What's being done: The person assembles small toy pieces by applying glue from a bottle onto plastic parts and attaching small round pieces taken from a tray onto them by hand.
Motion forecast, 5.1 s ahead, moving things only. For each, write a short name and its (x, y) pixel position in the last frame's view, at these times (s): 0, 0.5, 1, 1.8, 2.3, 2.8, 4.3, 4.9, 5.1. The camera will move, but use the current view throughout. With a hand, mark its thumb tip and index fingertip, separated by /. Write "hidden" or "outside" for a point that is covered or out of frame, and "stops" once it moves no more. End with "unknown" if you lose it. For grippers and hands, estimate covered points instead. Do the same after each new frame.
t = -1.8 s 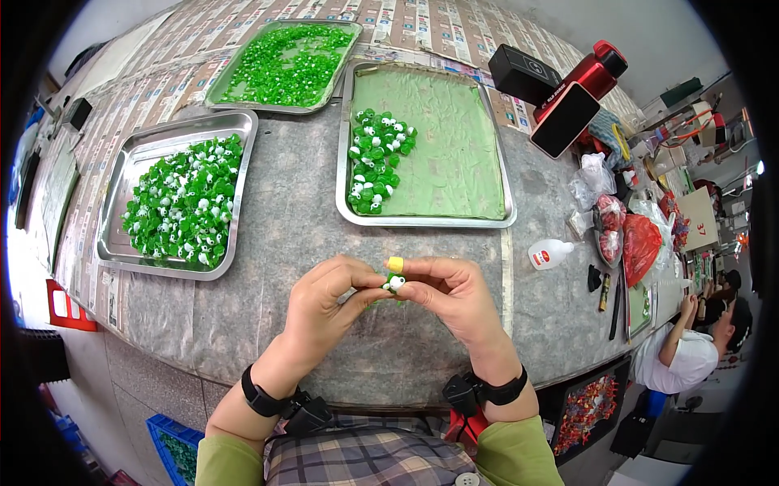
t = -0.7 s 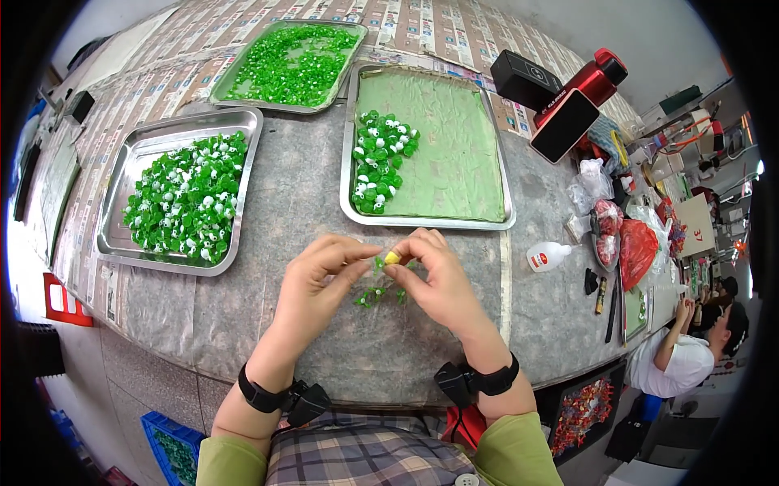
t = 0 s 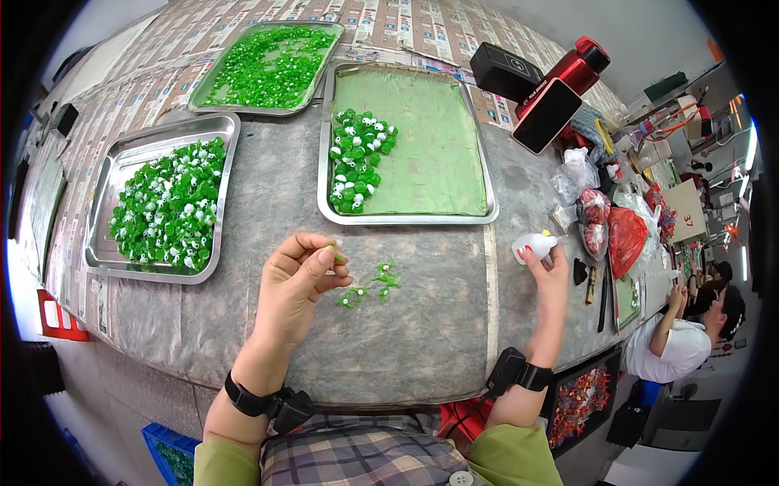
white plastic glue bottle: (533, 247) (507, 238) (446, 270) (453, 265) (442, 269) (539, 231) (529, 251) stops
small green plastic sprig: (337, 255) (353, 263) (351, 262) (352, 260) (344, 256) (336, 253) (357, 274) stops
left hand: (326, 249)/(333, 242) (338, 262)/(346, 252) (338, 263)/(341, 261) (338, 263)/(345, 262) unknown
right hand: (534, 250)/(547, 237) (496, 256)/(519, 223) (434, 287)/(467, 250) (441, 278)/(473, 246) (431, 282)/(463, 252) (537, 233)/(548, 215) (384, 279)/(375, 260) stops

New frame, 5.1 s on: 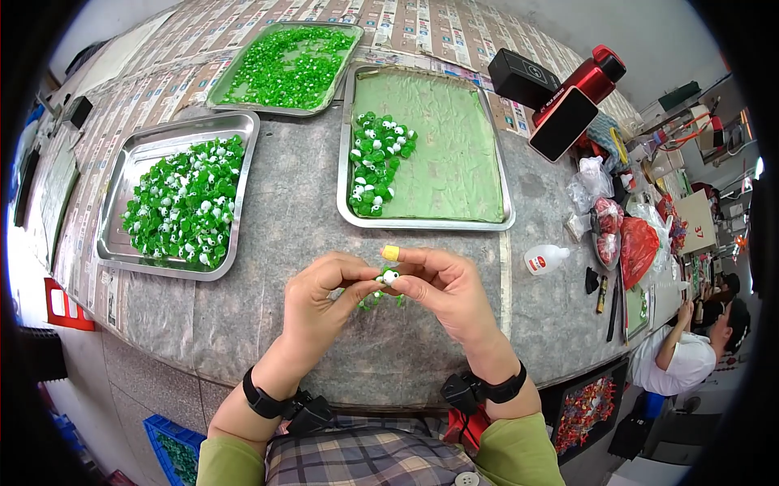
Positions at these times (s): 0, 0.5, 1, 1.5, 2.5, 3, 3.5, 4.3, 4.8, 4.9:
white plastic glue bottle: (544, 259) (544, 259) (544, 259) (548, 259) (469, 286) (466, 281) (476, 280) (548, 234) (542, 259) (542, 259)
small green plastic sprig: (380, 279) (368, 265) hidden hidden hidden hidden hidden hidden hidden hidden
round white and green panda piece: (391, 277) (378, 261) hidden hidden hidden hidden hidden hidden hidden hidden
small green plastic sprig: hidden hidden (346, 284) (352, 261) (368, 266) (368, 267) (367, 265) (346, 248) (345, 243) (337, 243)
left hand: (372, 283)/(370, 275) (350, 267)/(346, 259) (343, 283)/(337, 269) (350, 261)/(348, 256) (354, 265)/(356, 264) (357, 265)/(359, 268) (357, 266)/(357, 262) (337, 250)/(338, 242) (331, 245)/(334, 238) (326, 246)/(328, 239)
right hand: (400, 282)/(390, 260) (405, 268)/(394, 235) (591, 250)/(604, 236) (538, 261)/(548, 248) (441, 309)/(486, 266) (443, 298)/(485, 264) (463, 296)/(495, 263) (548, 240)/(558, 221) (552, 242)/(579, 215) (436, 233)/(440, 190)

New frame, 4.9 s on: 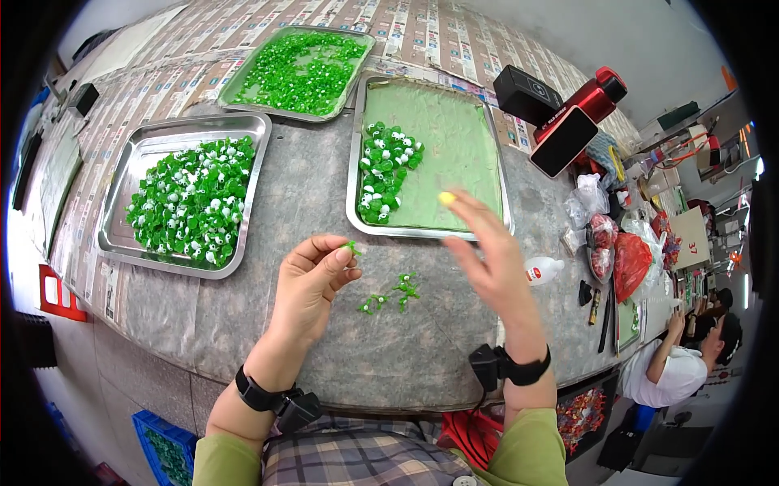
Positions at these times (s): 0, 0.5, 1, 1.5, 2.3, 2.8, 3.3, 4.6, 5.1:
small green plastic sprig: (353, 248) (359, 249) (358, 250) (394, 285) (397, 288) (395, 282) (394, 283) hidden hidden
round white and green panda piece: hidden hidden (443, 201) (412, 275) (408, 284) (409, 281) (406, 285) hidden hidden
left hand: (343, 250)/(344, 243) (346, 249)/(350, 242) (348, 250)/(352, 246) (382, 279)/(387, 273) (390, 289)/(392, 281) (386, 282)/(386, 274) (385, 283)/(385, 277) (301, 231)/(323, 225) (397, 307)/(406, 292)
right hand: (449, 244)/(455, 203) (404, 251)/(410, 208) (442, 209)/(446, 199) (415, 287)/(417, 265) (417, 288)/(410, 270) (421, 288)/(419, 271) (418, 290)/(416, 275) (425, 294)/(430, 282) (436, 288)/(427, 276)

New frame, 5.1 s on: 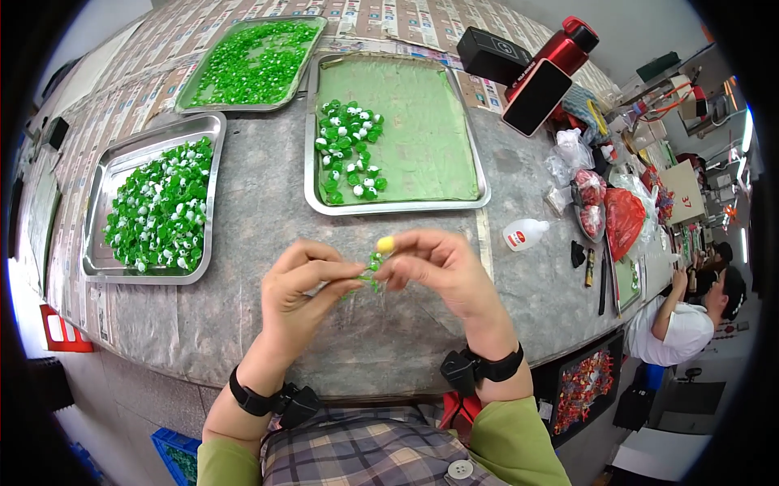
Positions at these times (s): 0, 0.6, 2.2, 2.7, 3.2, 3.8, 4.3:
white plastic glue bottle: (525, 234) (531, 222) (448, 265) (436, 268) (527, 223) (519, 234) (519, 234)
small green plastic sprig: (370, 272) (342, 259) (341, 255) (337, 255) (336, 251) (334, 247) (357, 270)
round white and green panda piece: hidden hidden hidden hidden hidden (384, 174) (374, 262)
left hand: (360, 290)/(365, 273) (329, 256)/(335, 249) (327, 256)/(335, 259) (326, 256)/(327, 247) unknown
right hand: (397, 265)/(387, 253) (520, 225)/(528, 203) (425, 283)/(467, 244) (418, 286)/(455, 249) (521, 225)/(532, 206) (398, 184)/(397, 165) (382, 268)/(376, 250)

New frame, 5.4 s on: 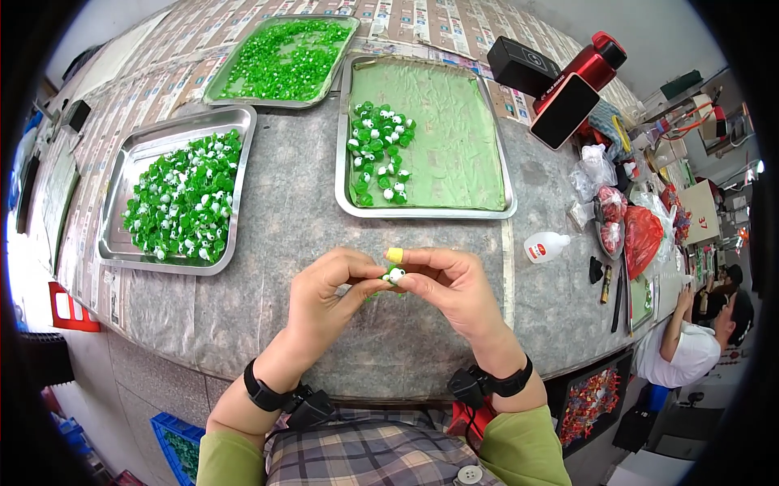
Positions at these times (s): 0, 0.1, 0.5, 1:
left hand: (381, 282)/(379, 272) (384, 285)/(381, 274) (371, 273)/(366, 263) (309, 223)/(323, 212)
right hand: (405, 279)/(396, 256) (406, 280)/(395, 260) (413, 263)/(402, 241) (412, 263)/(419, 252)

